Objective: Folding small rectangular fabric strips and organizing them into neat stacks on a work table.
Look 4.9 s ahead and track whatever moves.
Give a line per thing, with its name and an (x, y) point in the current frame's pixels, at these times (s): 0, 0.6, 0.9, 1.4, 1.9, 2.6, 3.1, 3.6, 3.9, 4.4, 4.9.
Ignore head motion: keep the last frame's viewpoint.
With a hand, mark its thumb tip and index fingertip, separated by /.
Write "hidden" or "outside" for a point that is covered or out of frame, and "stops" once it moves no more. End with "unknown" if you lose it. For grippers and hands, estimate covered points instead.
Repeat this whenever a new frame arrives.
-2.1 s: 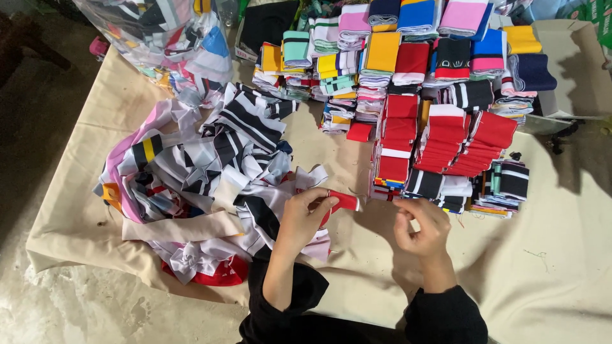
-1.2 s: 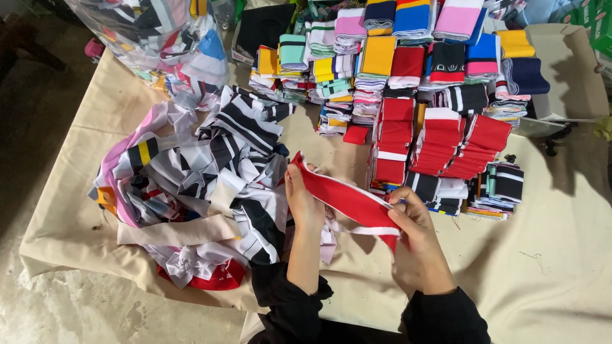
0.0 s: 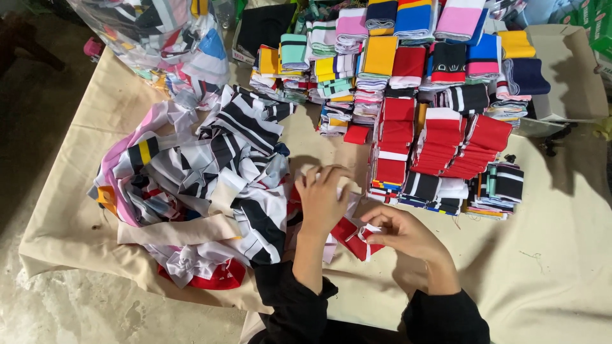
red fabric strip with white edge: (352, 237) (356, 233) (357, 227) (373, 226) (353, 206) (358, 185) (383, 202) (374, 206) (377, 208) (379, 210) (378, 217)
left hand: (346, 187)/(349, 177) (361, 199)/(359, 185) (367, 191)/(359, 174) (372, 223)/(365, 224) (360, 190)/(357, 196) (365, 190)/(358, 187) (376, 211)/(373, 214) (368, 200)/(363, 165) (372, 205)/(373, 200) (385, 206)/(382, 202) (395, 220)/(395, 205)
right hand: (367, 243)/(363, 224) (372, 220)/(367, 201) (376, 220)/(378, 192) (383, 217)/(387, 199) (365, 226)/(375, 213) (379, 214)/(383, 195) (397, 204)/(399, 192) (384, 210)/(391, 194) (386, 206)/(391, 198) (390, 203)/(393, 201) (395, 210)/(396, 206)

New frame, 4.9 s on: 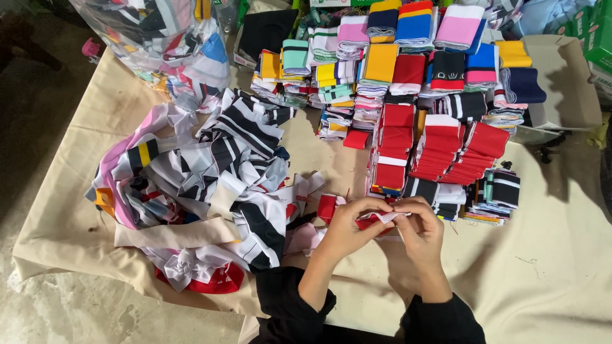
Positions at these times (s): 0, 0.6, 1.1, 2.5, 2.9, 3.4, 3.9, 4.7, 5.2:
red fabric strip with white edge: (377, 221) (393, 240) (382, 241) (381, 236) (386, 233) (386, 233) (382, 236) (382, 236) (386, 238)
left hand: (394, 224)/(394, 209) (383, 260)/(372, 255) (397, 226)/(393, 190) (381, 206)/(381, 204) (390, 211)/(386, 205) (391, 213)/(387, 201) (381, 210)/(386, 208) stops
right hand: (394, 214)/(395, 210) (437, 203)/(437, 202) (403, 209)/(404, 206) (391, 214)/(386, 213) (401, 205)/(394, 206) (405, 205)/(395, 202) (407, 210)/(398, 213) (408, 212)/(401, 207) (411, 215)/(405, 219)

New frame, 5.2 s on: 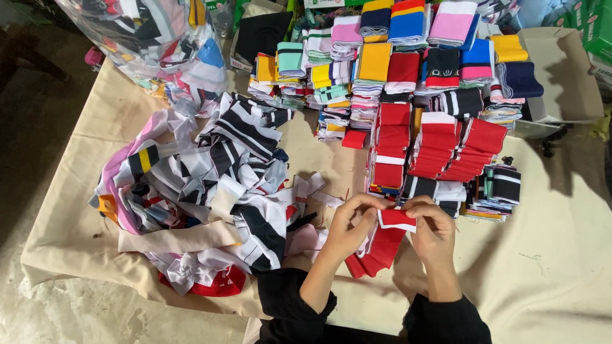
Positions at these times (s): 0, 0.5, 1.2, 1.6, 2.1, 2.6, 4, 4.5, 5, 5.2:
red fabric strip with white edge: (386, 237) (385, 239) (385, 237) (404, 232) (393, 224) (387, 228) (382, 227) (380, 225) (382, 224) (386, 224)
left hand: (376, 208)/(386, 205) (388, 212)/(392, 206) (393, 215)/(393, 201) (403, 256)/(391, 250) (397, 225)/(393, 216) (378, 204)/(385, 203) (377, 200)/(380, 194) (370, 199)/(374, 192) (372, 200)/(375, 194) (381, 210)/(379, 195)
right hand: (410, 213)/(405, 218) (405, 211)/(398, 213) (397, 214)/(397, 211) (414, 200)/(423, 198) (404, 203)/(411, 200) (399, 210)/(400, 209) (393, 212)/(388, 207) (384, 210)/(377, 195) (382, 211)/(379, 202) (394, 209)/(390, 202)

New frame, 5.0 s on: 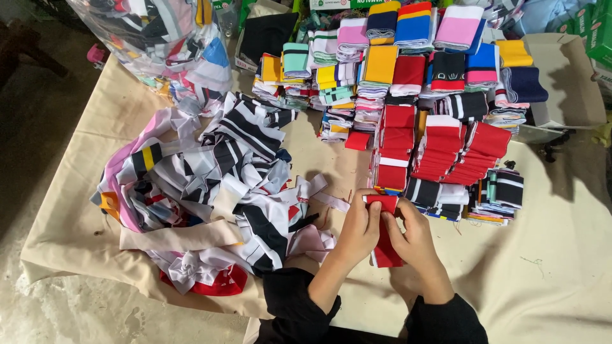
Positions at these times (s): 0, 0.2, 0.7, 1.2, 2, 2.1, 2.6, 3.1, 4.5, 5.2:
red fabric strip with white edge: (384, 226) (388, 225) (390, 218) (391, 217) (389, 213) (391, 213) (387, 220) (384, 211) (388, 217) (387, 212)
left hand: (375, 201)/(378, 195) (384, 211)/(382, 196) (376, 204)/(383, 198) (382, 203)/(388, 200) (386, 209)/(382, 194) (385, 209)/(384, 199) (377, 199)/(389, 194) (378, 202)/(385, 191) (367, 194)/(385, 192) (380, 206)/(382, 199)
right hand: (384, 212)/(382, 203) (396, 210)/(393, 203) (404, 209)/(397, 200) (403, 208)/(397, 202) (398, 211)/(397, 203) (403, 210)/(401, 201) (402, 209)/(396, 205) (392, 218)/(392, 199) (397, 211)/(397, 204) (404, 206)/(402, 195)

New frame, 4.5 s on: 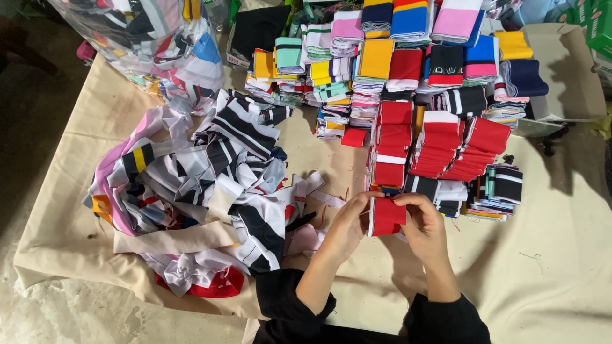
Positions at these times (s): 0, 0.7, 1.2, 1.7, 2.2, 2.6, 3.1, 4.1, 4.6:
red fabric strip with white edge: (386, 216) (385, 210) (378, 206) (384, 206) (385, 206) (385, 203) (440, 183) (428, 184) (427, 184)
left hand: (365, 193)/(383, 190) (378, 205)/(380, 197) (371, 197)/(374, 189) (378, 200)/(380, 195) (375, 201)/(375, 186) (381, 205)/(377, 183) (364, 196)/(363, 181) (394, 217)/(401, 206) (401, 223)/(402, 208)
right hand: (395, 209)/(395, 202) (403, 204)/(400, 193) (381, 217)/(386, 203) (391, 206)/(393, 195) (397, 206)/(392, 202) (391, 212)/(395, 190) (450, 192)/(463, 183) (421, 194)/(426, 190) (428, 194)/(425, 191)

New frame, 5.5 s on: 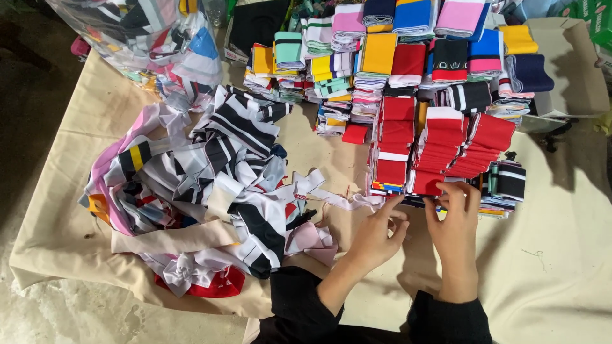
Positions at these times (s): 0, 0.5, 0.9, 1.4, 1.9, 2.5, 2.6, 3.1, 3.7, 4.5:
gray, black and white striped fabric strip: hidden hidden hidden (270, 172) (270, 172) (270, 172) (270, 172) (267, 169) (289, 166) (336, 193)
left hand: (404, 226)/(404, 197) (404, 225)/(406, 203) (401, 224)/(405, 206) (396, 223)/(402, 209) (396, 221)/(401, 209) (332, 193)/(334, 180) (313, 189)/(298, 174) (293, 180)/(274, 167) (307, 178)/(319, 174) (328, 187)/(322, 184)
right hand: (428, 199)/(440, 185) (418, 195)/(423, 178) (415, 197)/(424, 177) (420, 191)/(420, 180) (419, 189)/(418, 177) (424, 200)/(419, 190) (423, 201)/(415, 192) (419, 205)/(410, 197) (420, 206)/(408, 198) (391, 215)/(383, 208)

